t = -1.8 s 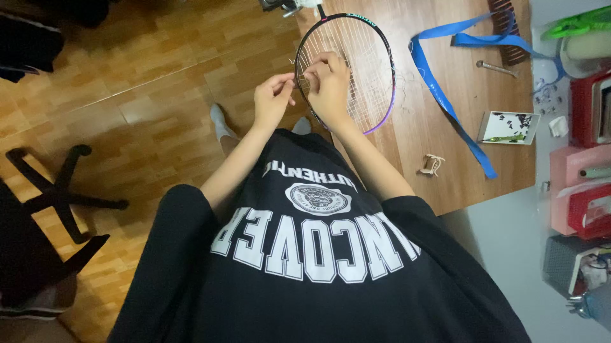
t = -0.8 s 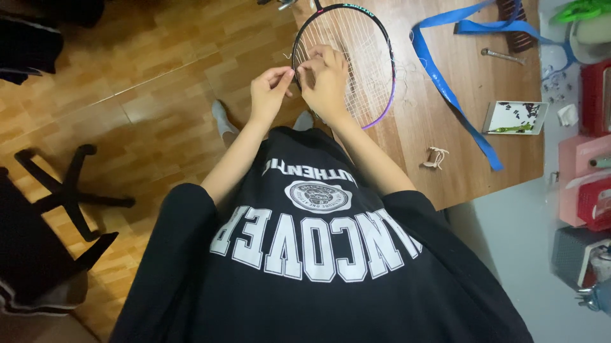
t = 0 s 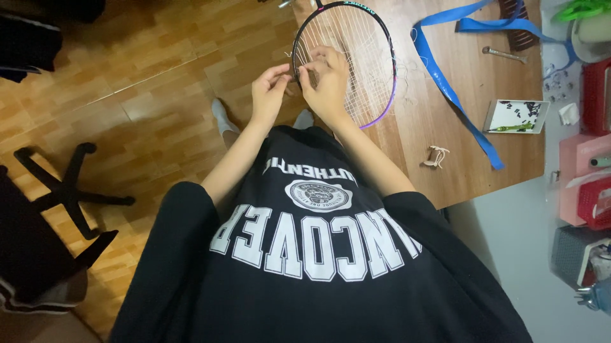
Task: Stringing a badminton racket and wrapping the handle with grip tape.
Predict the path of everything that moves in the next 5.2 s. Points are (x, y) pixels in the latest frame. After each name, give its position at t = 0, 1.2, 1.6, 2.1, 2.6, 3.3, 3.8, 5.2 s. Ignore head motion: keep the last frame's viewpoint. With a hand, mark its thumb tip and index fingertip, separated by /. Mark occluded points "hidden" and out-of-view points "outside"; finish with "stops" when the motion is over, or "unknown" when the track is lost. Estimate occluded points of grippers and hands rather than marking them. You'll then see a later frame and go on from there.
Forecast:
white racket string: (291, 71) (293, 68) (275, 82) (213, 66) (185, 60) (188, 89) (278, 95) (197, 33)
left hand: (286, 76)/(289, 65) (288, 68)/(291, 68) (252, 72)/(246, 73) (101, 18)/(103, 27) (85, 2)/(88, 7) outside/(6, 23) (252, 116)/(261, 116) (103, 19)/(97, 10)
right hand: (302, 70)/(307, 70) (299, 69)/(302, 66) (284, 87)/(284, 72) (283, 83)/(282, 81) (257, 84)/(251, 77) (263, 101)/(262, 100) (204, 125)/(201, 126) (276, 74)/(271, 66)

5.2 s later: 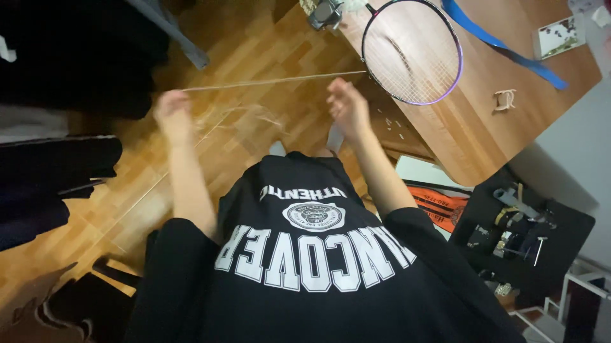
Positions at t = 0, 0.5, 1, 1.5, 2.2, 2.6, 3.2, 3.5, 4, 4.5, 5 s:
white racket string: (258, 83) (267, 97) (312, 84) (351, 87) (360, 83) (362, 87) (375, 74) (376, 71) (378, 68) (392, 56) (399, 50)
left hand: (184, 102)/(181, 97) (194, 115)/(204, 115) (266, 89)/(266, 91) (342, 68)/(345, 71) (349, 73)/(352, 74) (352, 71)/(354, 72) (377, 59)/(376, 59) (364, 59)/(361, 59) (362, 67)/(359, 61) (391, 21)/(390, 23) (411, 6)/outside
right hand: (344, 85)/(335, 81) (359, 74)/(352, 79) (371, 76)/(366, 77) (377, 88)/(370, 81) (379, 88)/(373, 85) (382, 88)/(375, 85) (381, 94)/(375, 85) stops

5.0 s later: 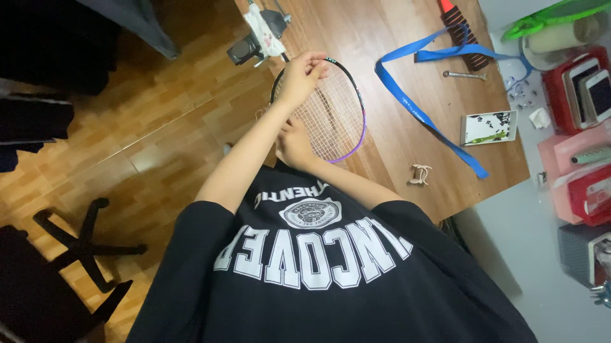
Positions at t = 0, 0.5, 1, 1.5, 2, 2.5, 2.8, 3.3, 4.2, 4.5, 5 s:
left hand: (324, 64)/(324, 57) (326, 77)/(327, 65) (325, 71)/(325, 64) (332, 73)/(331, 68) (335, 72)/(332, 71) (331, 71)/(333, 67) (334, 71)/(334, 67) stops

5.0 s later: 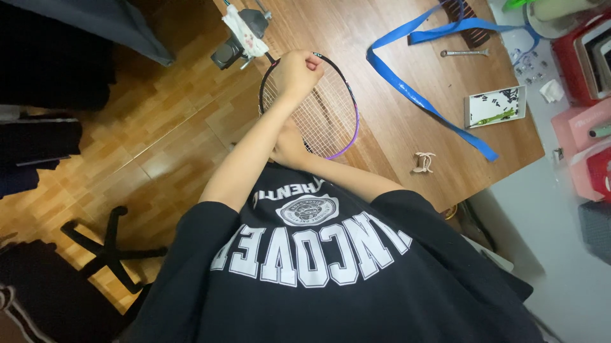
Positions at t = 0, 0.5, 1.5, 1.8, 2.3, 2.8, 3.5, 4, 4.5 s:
white racket string: (301, 102) (301, 102) (306, 106) (300, 100) (303, 94) (264, 123) (320, 56) (331, 48) (294, 90)
left hand: (322, 67)/(319, 65) (322, 66)/(320, 63) (327, 60)/(318, 48) (329, 61)/(325, 52) (330, 54)/(328, 59) (345, 70)/(341, 70) (318, 27)/(322, 28) (325, 16)/(329, 11) (239, 11)/(245, 9)
right hand: (258, 145)/(258, 125) (258, 144)/(260, 125) (258, 143)/(265, 131) (259, 147)/(259, 128) (257, 147)/(256, 125) (306, 146)/(297, 134) (346, 29)/(335, 34) outside (332, 55)/(324, 45)

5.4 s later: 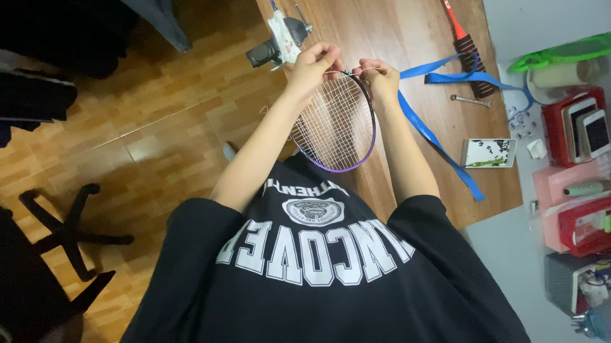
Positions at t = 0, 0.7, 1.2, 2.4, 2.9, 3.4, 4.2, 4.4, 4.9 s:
white racket string: (349, 74) (359, 69) (329, 103) (321, 111) (311, 110) (308, 109) (303, 113) (301, 115) (300, 118)
left hand: (337, 50)/(339, 54) (333, 64)/(336, 69) (333, 92)/(332, 83) (228, 155)/(228, 147) (277, 114)/(282, 121) (268, 114)/(268, 117) (258, 107)/(259, 115) (253, 116)/(253, 112) (271, 115)/(276, 128)
right hand: (364, 69)/(362, 62) (392, 40)/(378, 53) (404, 53)/(401, 69) (397, 58)/(400, 70) (401, 52)/(401, 66) (405, 53)/(400, 63) (401, 49)/(399, 64) (391, 52)/(394, 66) (411, 57)/(413, 68)

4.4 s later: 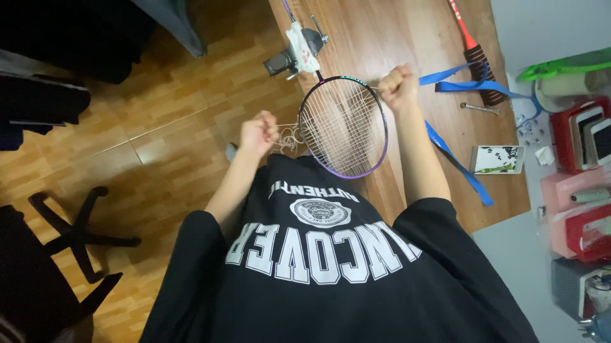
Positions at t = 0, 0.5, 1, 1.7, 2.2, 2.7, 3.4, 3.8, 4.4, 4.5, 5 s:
white racket string: (315, 124) (313, 126) (307, 133) (406, 98) (408, 87) (505, 127) (424, 76) (521, 100) (404, 56) (398, 15) (480, 76)
left hand: (268, 124)/(269, 121) (286, 123)/(291, 137) (283, 119)/(286, 131) (301, 139)/(298, 137) (371, 92)/(372, 83) (378, 87)/(375, 90) (457, 65)/(458, 75) (378, 97)/(378, 99) outside/(435, 11) (448, 40)/(449, 57) (363, 74)/(362, 67)
right hand: (402, 63)/(405, 77) (421, 67)/(423, 77) (437, 62)/(427, 64) (541, 83)/(540, 89) (484, 79)/(495, 81) unknown

